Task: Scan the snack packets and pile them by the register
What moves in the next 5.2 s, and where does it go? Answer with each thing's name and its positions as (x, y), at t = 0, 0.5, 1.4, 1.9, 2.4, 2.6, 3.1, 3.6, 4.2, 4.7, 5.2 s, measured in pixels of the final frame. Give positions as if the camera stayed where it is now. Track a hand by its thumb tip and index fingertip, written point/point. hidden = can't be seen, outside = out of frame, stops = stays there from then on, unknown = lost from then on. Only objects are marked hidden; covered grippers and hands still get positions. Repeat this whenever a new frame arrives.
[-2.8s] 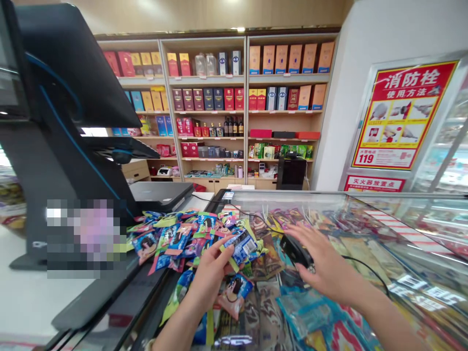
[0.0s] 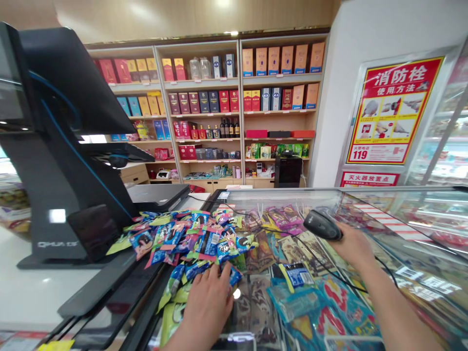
black handheld barcode scanner: (322, 225) (305, 231) (277, 260) (278, 258) (329, 219) (326, 220) (320, 223) (310, 228) (300, 234) stops
blue and pink snack packet: (231, 277) (232, 236) (232, 241) (233, 241) (276, 252) (287, 256) (285, 262) stops
left hand: (224, 291)/(230, 267) (235, 236)/(234, 232) (238, 252)/(235, 234) (239, 251)/(235, 234) (275, 264)/(281, 254) (287, 262)/(284, 249) (236, 292)/(238, 260) (194, 310)/(204, 282) (193, 324)/(216, 285) (203, 297)/(207, 304) (210, 303)/(208, 311)
right hand: (328, 236)/(325, 229) (308, 241)/(302, 232) (287, 269)/(281, 263) (289, 268)/(280, 259) (333, 230)/(332, 222) (331, 231)/(329, 223) (325, 234)/(323, 229) (316, 238)/(314, 232) (306, 242)/(302, 238) stops

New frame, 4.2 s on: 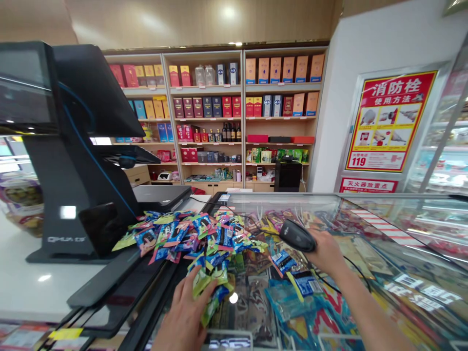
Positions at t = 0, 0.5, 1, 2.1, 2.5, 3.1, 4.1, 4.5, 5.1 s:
black handheld barcode scanner: (298, 236) (297, 237) (296, 236) (290, 245) (299, 239) (315, 226) (302, 237) (296, 245) (285, 253)
blue and green snack packet: (216, 283) (217, 279) (220, 283) (243, 231) (255, 231) (298, 257) (295, 270) stops
left hand: (193, 320)/(216, 283) (204, 293)/(207, 300) (211, 299)/(208, 306) (244, 240)/(238, 245) (251, 247)/(247, 250) (287, 263)/(291, 254) (235, 230)/(238, 222) (237, 235)/(232, 223) (243, 245)/(242, 225)
right hand: (304, 244)/(299, 240) (301, 246)/(299, 241) (300, 245)/(299, 242) (289, 256)/(290, 255) (300, 248)/(297, 243) (321, 237)/(317, 230) (306, 245)/(302, 240) (299, 251)/(295, 248) (287, 265)/(290, 257)

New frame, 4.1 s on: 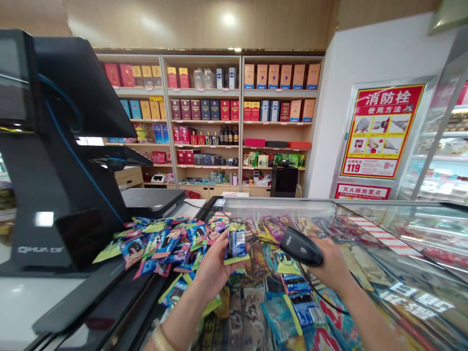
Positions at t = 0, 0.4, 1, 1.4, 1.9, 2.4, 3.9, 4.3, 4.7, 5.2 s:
black handheld barcode scanner: (301, 247) (295, 257) (284, 265) (284, 266) (306, 242) (318, 233) (290, 266) (287, 266) (289, 265) (316, 237)
blue and green snack packet: (236, 244) (233, 249) (235, 249) (235, 250) (253, 252) (290, 260) hidden hidden hidden hidden
blue and green snack packet: hidden hidden hidden hidden hidden hidden (234, 243) (235, 244) (235, 244) (274, 261)
left hand: (230, 239)/(234, 231) (233, 245)/(228, 231) (239, 256)/(238, 234) (239, 256)/(239, 235) (251, 265)/(258, 242) (283, 284)/(300, 258) (235, 241)/(236, 237) (236, 241)/(238, 236) (236, 241)/(238, 235) (272, 260)/(274, 246)
right hand: (306, 256)/(301, 250) (298, 263)/(294, 260) (286, 279)/(289, 270) (283, 281)/(288, 269) (313, 252)/(308, 246) (323, 245)/(321, 239) (292, 271)/(296, 271) (291, 272)/(292, 271) (292, 272)/(292, 268) (318, 248)/(318, 239)

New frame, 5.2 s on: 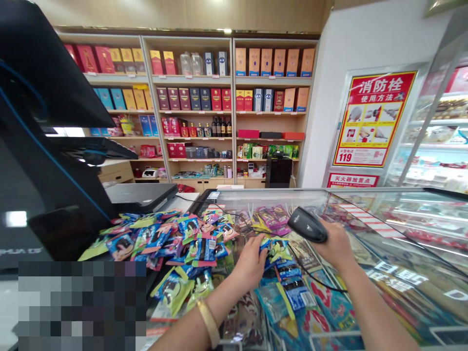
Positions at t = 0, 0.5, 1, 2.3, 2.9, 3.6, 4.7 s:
black handheld barcode scanner: (307, 225) (301, 227) (292, 234) (294, 235) (301, 225) (298, 229) (290, 236)
blue and green snack packet: (266, 250) (267, 261) (267, 261) (267, 261) hidden hidden hidden
blue and pink snack packet: (199, 251) (199, 251) (198, 246) (232, 249) (266, 243) (250, 251) (250, 251)
blue and green snack packet: (173, 291) (173, 291) (173, 291) (173, 291) (173, 291) (171, 293) (201, 246)
left hand: (264, 249)/(266, 235) (243, 249)/(243, 225) (209, 254)/(210, 232) (234, 257)/(237, 235) (270, 246)/(266, 229) (164, 312)/(179, 270) (197, 245)/(200, 248)
right hand: (309, 235)/(309, 227) (303, 236)/(303, 229) (298, 243)/(293, 236) (299, 243)/(295, 238) (307, 234)/(305, 230) (302, 238)/(300, 233) (296, 243)/(291, 238)

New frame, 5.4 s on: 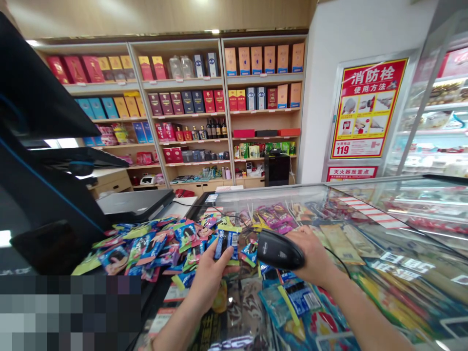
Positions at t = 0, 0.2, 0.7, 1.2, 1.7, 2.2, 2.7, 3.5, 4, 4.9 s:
black handheld barcode scanner: (280, 251) (280, 250) (304, 223) (303, 222) (300, 225) (293, 232) (294, 234) (280, 255) (275, 259) (302, 222)
blue and green snack packet: (227, 245) (227, 245) (242, 239) (273, 242) hidden hidden hidden hidden hidden hidden
blue and green snack packet: (199, 298) (199, 298) (199, 298) (199, 298) (199, 298) (197, 291) (211, 248) (224, 243) (232, 245) (279, 245)
left hand: (235, 246)/(232, 240) (234, 246)/(231, 242) (244, 246)/(244, 233) (274, 252)/(283, 238) (201, 286)/(209, 258) (194, 304)/(211, 281) (206, 242)/(209, 254) (234, 252)/(222, 240) (238, 257)/(231, 244) (268, 263)/(288, 250)
right hand: (286, 258)/(283, 254) (285, 259)/(281, 255) (309, 233)/(306, 228) (307, 231)/(306, 224) (305, 234)/(303, 228) (297, 241)/(294, 234) (299, 242)/(293, 234) (283, 261)/(283, 259) (279, 269)/(280, 264) (307, 232)/(306, 227)

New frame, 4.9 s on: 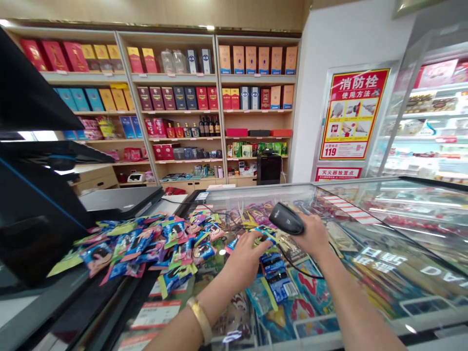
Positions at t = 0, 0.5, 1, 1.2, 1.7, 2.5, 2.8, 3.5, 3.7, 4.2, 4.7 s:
black handheld barcode scanner: (287, 219) (286, 221) (283, 225) (284, 226) (262, 256) (265, 247) (287, 223) (286, 225) (283, 227) (279, 232) (269, 244)
blue and pink snack packet: hidden hidden (208, 251) (209, 246) (210, 244) (212, 242) (242, 266) (250, 278) stops
blue and pink snack packet: hidden hidden hidden hidden hidden hidden hidden hidden hidden (190, 245) (201, 236)
left hand: (254, 258)/(273, 245) (210, 254)/(213, 242) (202, 262)/(213, 245) (206, 254)/(212, 237) unknown
right hand: (291, 229)/(290, 224) (289, 230)/(290, 226) (284, 233)/(286, 229) (285, 234)/(285, 230) (264, 256)/(263, 254) (270, 251)/(269, 249) (287, 231)/(291, 230) (289, 233)/(288, 229) (286, 236)/(283, 230) (282, 240)/(279, 234) (272, 249)/(270, 247)

